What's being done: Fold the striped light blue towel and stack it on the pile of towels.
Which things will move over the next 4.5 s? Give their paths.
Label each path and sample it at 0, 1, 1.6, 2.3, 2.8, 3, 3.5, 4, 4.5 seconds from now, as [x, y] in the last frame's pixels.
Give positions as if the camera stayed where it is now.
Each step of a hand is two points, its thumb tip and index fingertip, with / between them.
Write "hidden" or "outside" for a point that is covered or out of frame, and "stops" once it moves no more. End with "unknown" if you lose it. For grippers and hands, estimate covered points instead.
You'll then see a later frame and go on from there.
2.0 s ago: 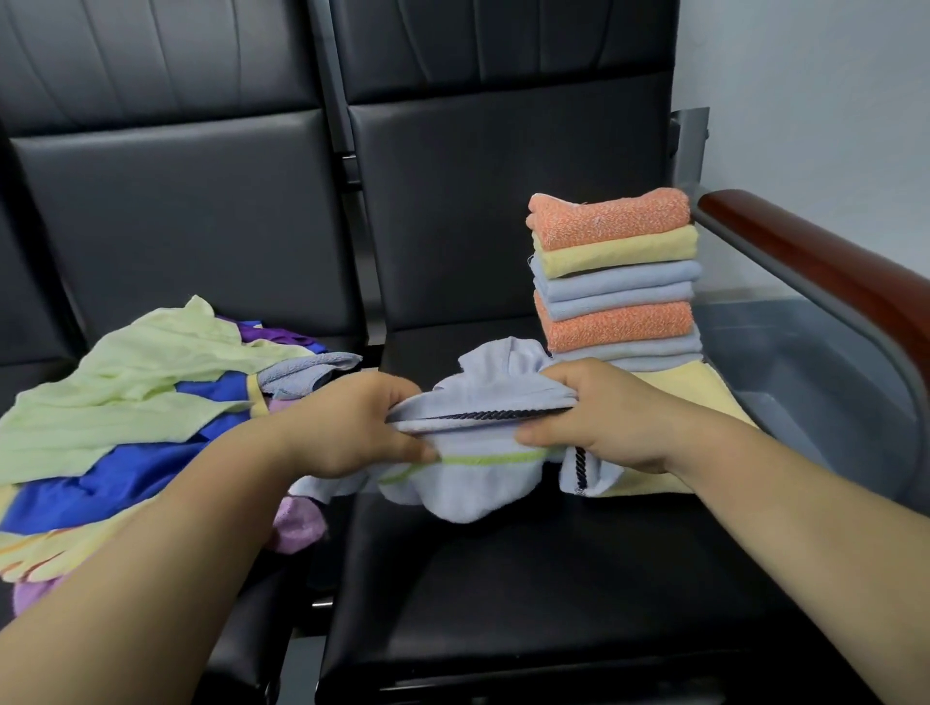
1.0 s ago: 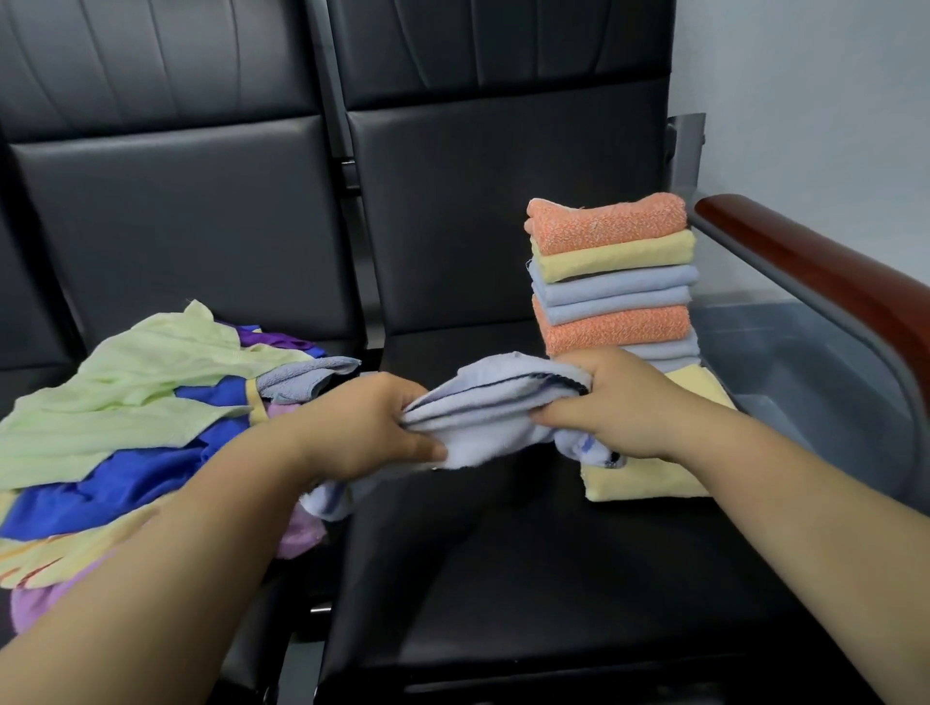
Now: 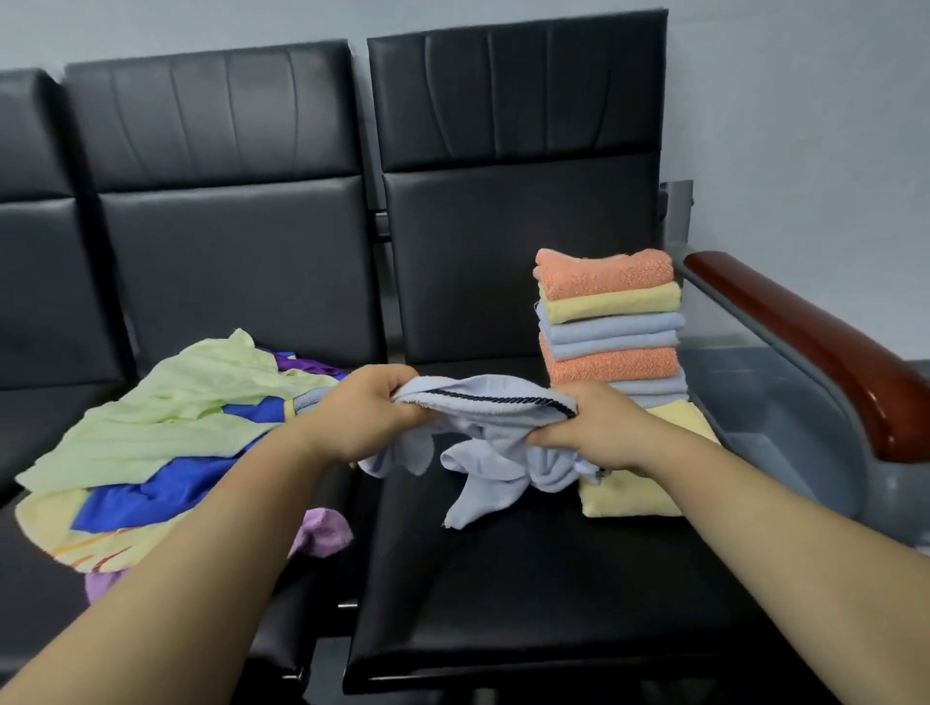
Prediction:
striped light blue towel: [491, 439] [438, 297] [445, 322] [437, 320] [395, 385] [428, 390] [447, 345] [469, 467] [457, 538]
left hand: [434, 404]/[418, 412] [385, 191]/[356, 188] [347, 216]/[304, 200] [338, 176]/[330, 178] [349, 316]/[324, 295] [335, 297]/[319, 292] [348, 362]/[343, 360] [411, 490]/[397, 473] [417, 490]/[405, 530]
right hand: [533, 435]/[548, 433] [507, 96]/[490, 82] [525, 147]/[502, 124] [473, 190]/[467, 190] [481, 269]/[499, 276] [498, 328]/[512, 314] [526, 360]/[522, 350] [525, 482]/[528, 465] [509, 541]/[508, 531]

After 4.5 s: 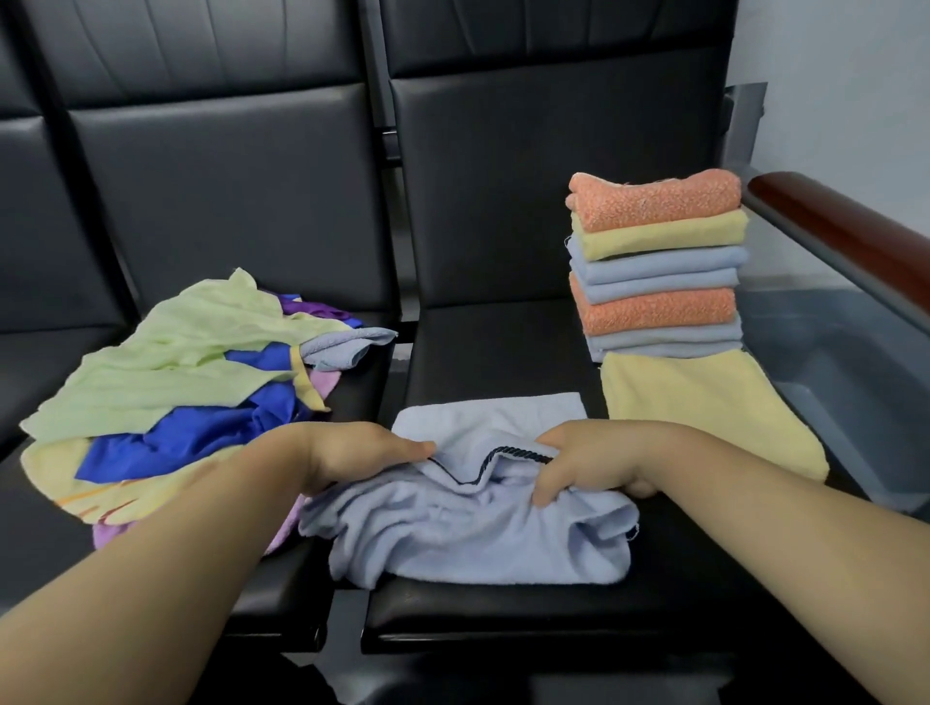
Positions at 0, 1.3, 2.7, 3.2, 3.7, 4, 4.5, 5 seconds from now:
striped light blue towel: [480, 501] [483, 509] [473, 486] [468, 493] [451, 451] [410, 278] [452, 391] [463, 473]
left hand: [436, 451]/[423, 491] [415, 403]/[401, 411] [379, 404]/[368, 395] [338, 411]/[314, 410] [291, 355]/[289, 352] [231, 243]/[223, 241] [296, 400]/[281, 406] [298, 424]/[288, 431]
right hand: [538, 507]/[535, 495] [545, 396]/[554, 404] [587, 368]/[599, 372] [609, 377]/[609, 384] [562, 337]/[559, 340] [609, 184]/[602, 198] [581, 372]/[590, 384] [587, 410]/[591, 423]

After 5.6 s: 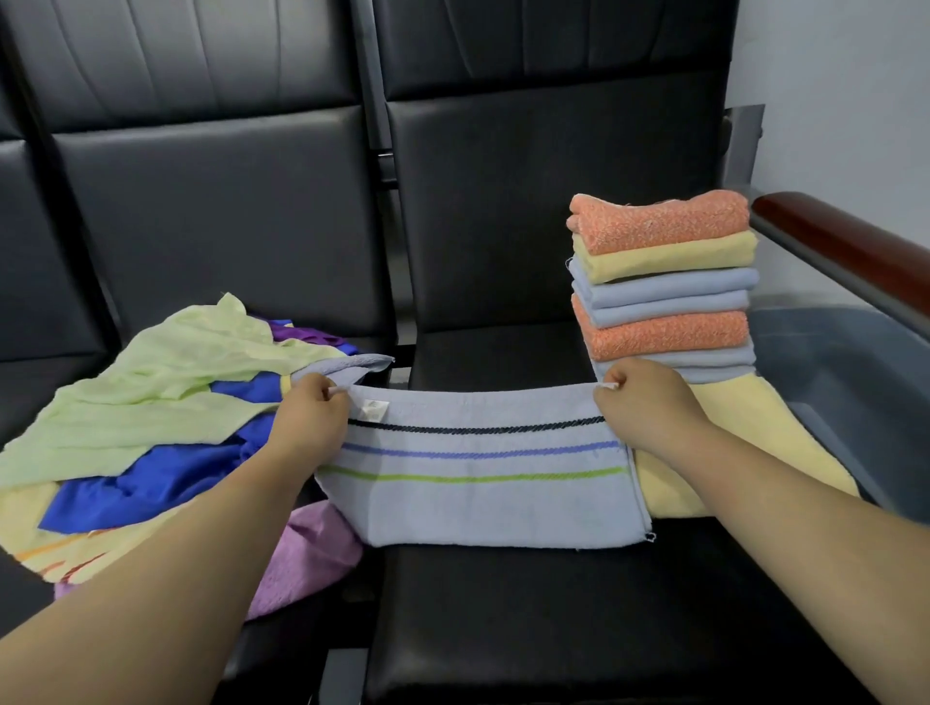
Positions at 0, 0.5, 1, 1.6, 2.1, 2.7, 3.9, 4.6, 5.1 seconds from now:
striped light blue towel: [487, 468] [492, 472] [498, 469] [513, 466] [503, 453] [501, 428] [497, 485] [493, 447] [667, 413]
left hand: [333, 388]/[337, 398] [369, 407]/[356, 399] [453, 440]/[437, 438] [505, 448]/[502, 419] [504, 572]/[517, 529] [470, 495]/[464, 494] [425, 429]/[414, 446] [452, 426]/[444, 431] [657, 390]/[655, 405]
right hand: [609, 385]/[606, 396] [584, 399]/[599, 385] [570, 446]/[567, 452] [554, 516]/[566, 537] [568, 519]/[544, 530] [578, 553]/[608, 548] [553, 413]/[563, 427] [563, 432]/[564, 441] [794, 393]/[805, 398]

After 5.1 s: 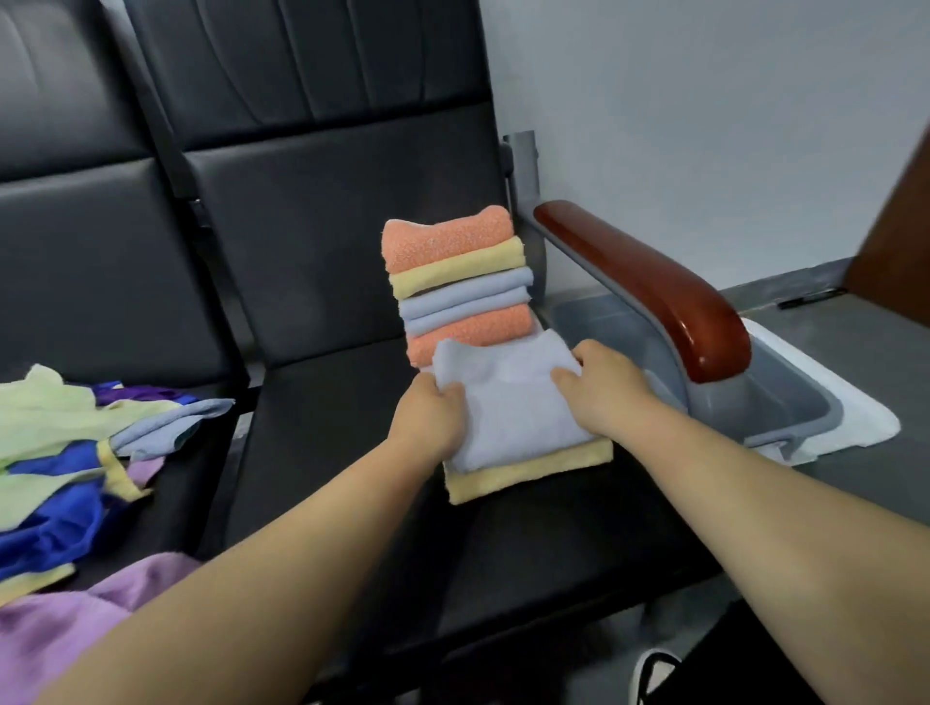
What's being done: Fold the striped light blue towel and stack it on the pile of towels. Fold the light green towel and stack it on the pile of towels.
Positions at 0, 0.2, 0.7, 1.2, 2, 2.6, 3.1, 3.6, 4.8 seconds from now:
striped light blue towel: [509, 400] [507, 414] [530, 387] stops
light green towel: [51, 422] [51, 422] [51, 422] [51, 422] [43, 458] [53, 440] [141, 454] [186, 477] [365, 448]
left hand: [452, 382]/[455, 396] [461, 407]/[452, 418] [367, 487]/[348, 497] [49, 589]/[27, 575] outside outside outside outside [124, 370]/[136, 382]
right hand: [558, 364]/[572, 366] [565, 395]/[582, 397] [444, 449]/[453, 425] [144, 570]/[156, 550] [24, 503]/[52, 497] [12, 421]/outside [41, 454]/[15, 462] outside [180, 463]/[208, 455]

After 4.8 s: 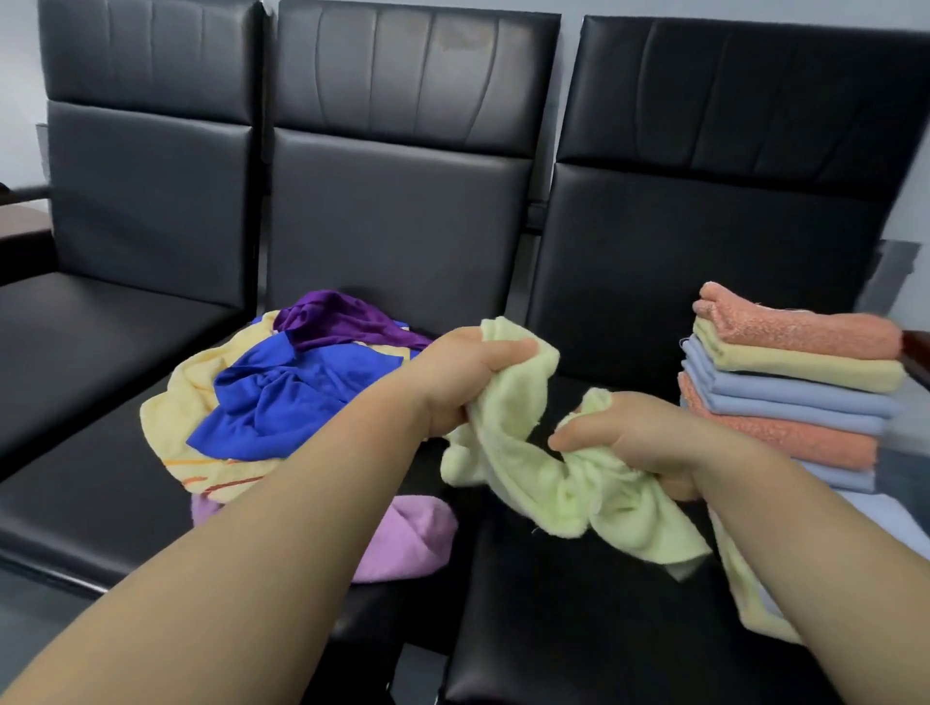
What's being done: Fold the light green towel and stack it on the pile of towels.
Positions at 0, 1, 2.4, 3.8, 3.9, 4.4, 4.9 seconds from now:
light green towel: [559, 480] [775, 566] [730, 564] [741, 556] [737, 558] [732, 553] [743, 535]
left hand: [531, 348]/[530, 361] [714, 480]/[701, 500] [656, 498]/[634, 483] [668, 448]/[671, 438] [662, 518]/[659, 491] [629, 525]/[629, 503] [651, 524]/[655, 482]
right hand: [549, 453]/[572, 456] [740, 443]/[716, 471] [704, 519]/[733, 526] [697, 554]/[712, 542] [699, 520]/[708, 519] [705, 519]/[703, 513] [702, 507]/[727, 513]

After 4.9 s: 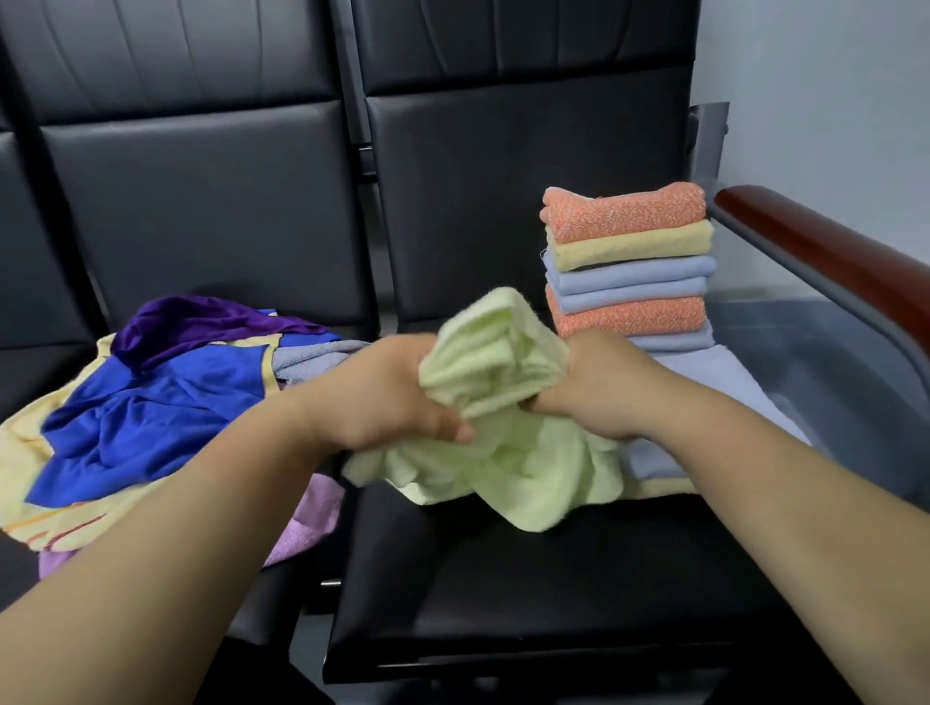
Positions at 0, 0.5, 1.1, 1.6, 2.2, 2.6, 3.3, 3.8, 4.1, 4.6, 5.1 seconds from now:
light green towel: [501, 422] [480, 398] [479, 398] [468, 408] [491, 414] [451, 406] [450, 465] [449, 503] [444, 510] stops
left hand: [465, 435]/[470, 395] [451, 366]/[455, 333] [442, 376]/[432, 354] [425, 349]/[438, 326] [427, 346]/[433, 321] [374, 376]/[364, 348] [367, 531]/[367, 498] [398, 434]/[388, 465] [386, 440]/[375, 459] [378, 411]/[370, 428] [395, 419]/[383, 425]
right hand: [521, 404]/[542, 403] [539, 412]/[555, 410] [539, 409]/[557, 408] [538, 437]/[543, 419] [540, 433]/[545, 411] [533, 367]/[545, 362] [516, 502]/[521, 464] [483, 428]/[518, 450] [528, 459]/[545, 459] [535, 410]/[522, 416] [537, 419]/[531, 421]

